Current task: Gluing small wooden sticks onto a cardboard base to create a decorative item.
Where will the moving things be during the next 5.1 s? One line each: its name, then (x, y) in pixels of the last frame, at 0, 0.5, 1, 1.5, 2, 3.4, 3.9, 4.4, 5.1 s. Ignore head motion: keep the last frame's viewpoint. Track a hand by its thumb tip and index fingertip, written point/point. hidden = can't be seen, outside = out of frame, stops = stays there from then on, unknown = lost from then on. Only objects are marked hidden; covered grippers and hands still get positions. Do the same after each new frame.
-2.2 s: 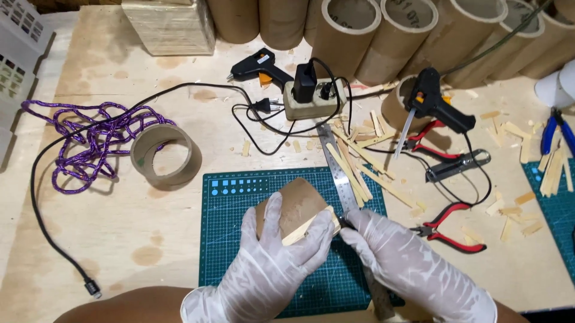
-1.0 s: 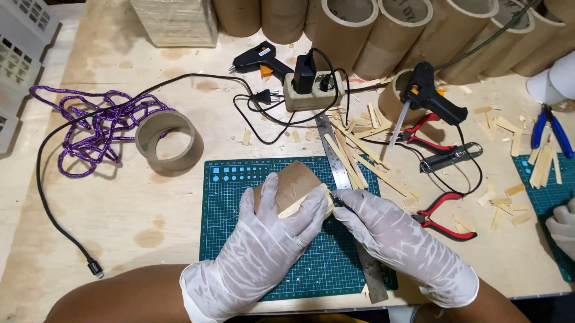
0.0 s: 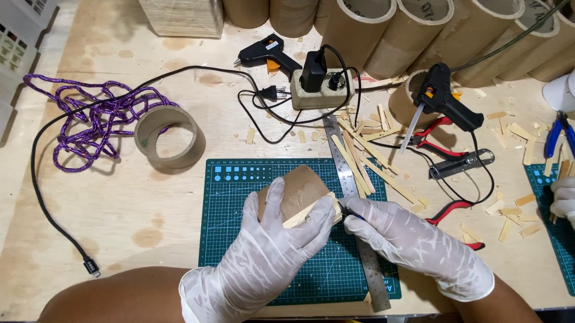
left hand: (302, 230)/(333, 210) (303, 232)/(332, 209) (306, 235)/(336, 212) (307, 235)/(335, 212) (305, 234)/(335, 212) (310, 241)/(337, 218) stops
right hand: (354, 231)/(341, 199) (341, 219)/(338, 208) (346, 225)/(340, 202) (345, 224)/(343, 198) (344, 222)/(347, 194) (352, 222)/(333, 195) (347, 225)/(329, 199) (343, 221)/(337, 197) (346, 229)/(333, 206)

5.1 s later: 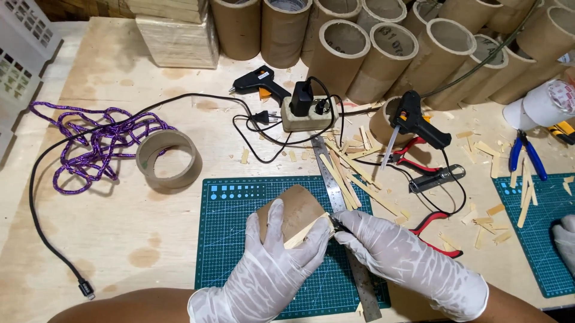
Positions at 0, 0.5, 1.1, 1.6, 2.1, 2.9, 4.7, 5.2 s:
cardboard tube partly covered with wooden sticks: (294, 216) (293, 216) (293, 216) (293, 217) (293, 209) (283, 212) (286, 216) (286, 216)
blue-handled cutters: (338, 224) (336, 222) (338, 223) (353, 222) (368, 221) (398, 182) (417, 206) (417, 206)
left hand: (305, 255)/(329, 230) (302, 252)/(326, 226) (301, 254)/(326, 229) (303, 248)/(325, 227) (307, 261)/(325, 217) (286, 225)/(276, 184) unknown
right hand: (337, 237)/(324, 217) (335, 234)/(334, 219) (340, 244)/(333, 208) (333, 231)/(331, 200) (364, 201)/(352, 203) (396, 193)/(393, 178) (395, 240)/(406, 213) (369, 227)/(370, 203)

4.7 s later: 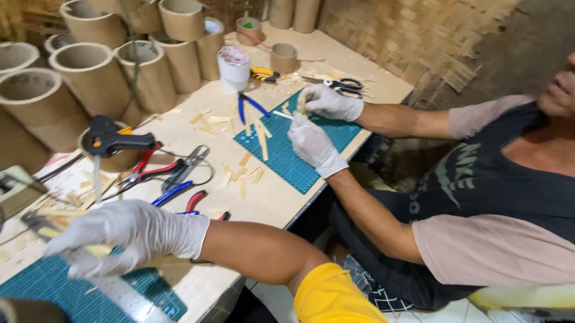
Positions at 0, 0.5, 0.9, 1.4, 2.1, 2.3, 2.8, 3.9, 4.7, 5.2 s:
cardboard tube partly covered with wooden sticks: (31, 312) (31, 312) (31, 312) (31, 312) (18, 272) (16, 246) (40, 260) outside outside outside
right hand: (77, 276)/(48, 251) (63, 280)/(2, 271) (63, 288)/(22, 286) (64, 315)/(47, 322) (39, 320)/(5, 258) (53, 276)/(23, 226) (44, 284)/(22, 236) (35, 285)/(8, 285) (35, 319)/outside (52, 281)/outside

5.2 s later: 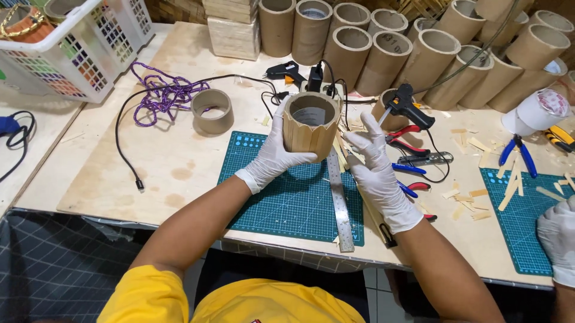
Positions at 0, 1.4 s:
left hand: (323, 156)/(292, 94) (311, 169)/(300, 105)
right hand: (351, 157)/(347, 128) (329, 169)/(337, 127)

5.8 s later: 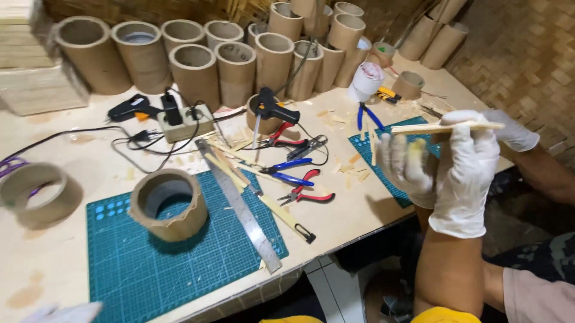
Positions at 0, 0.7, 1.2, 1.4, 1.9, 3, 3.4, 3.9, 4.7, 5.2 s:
cardboard tube partly covered with wooden sticks: (170, 205) (170, 205) (170, 205) (170, 205) (170, 205) (173, 193) (157, 200) (172, 197) (165, 192) (165, 194)
small bunch of wooden sticks: (445, 128) (273, 196) (256, 193) (258, 193) (259, 203) (237, 207) (229, 214) stops
right hand: (464, 121)/(451, 121) (265, 197)/(255, 205) (249, 196)/(238, 197) (251, 195)/(241, 197) (258, 202)/(246, 206) (214, 210)/(220, 213) (245, 179)/(241, 179) (249, 177)/(229, 163) (242, 186)/(245, 182) (258, 189)/(250, 162)

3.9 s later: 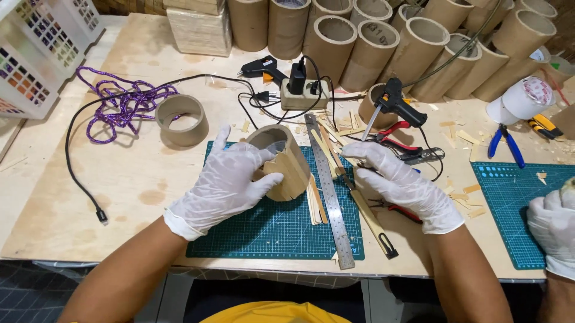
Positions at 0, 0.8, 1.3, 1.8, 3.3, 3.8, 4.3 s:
cardboard tube partly covered with wooden sticks: (279, 163) (270, 156) (268, 157) (275, 152) (268, 151) (271, 148) (270, 138)
black hot glue gun with glue stick: (396, 100) (396, 100) (396, 100) (396, 100) (398, 98) (411, 93) (373, 128)
left hand: (278, 178)/(270, 160) (261, 165)/(255, 151) (258, 167)/(249, 153) (267, 160)/(263, 148) (261, 154)/(260, 139) (262, 153)/(257, 136) (258, 148)/(267, 138)
right hand: (359, 171)/(343, 151) (351, 179)/(353, 175) (364, 188)/(367, 157) (379, 179)/(382, 156) (397, 124)/(409, 99) (410, 117)/(414, 91) (355, 177)/(351, 179)

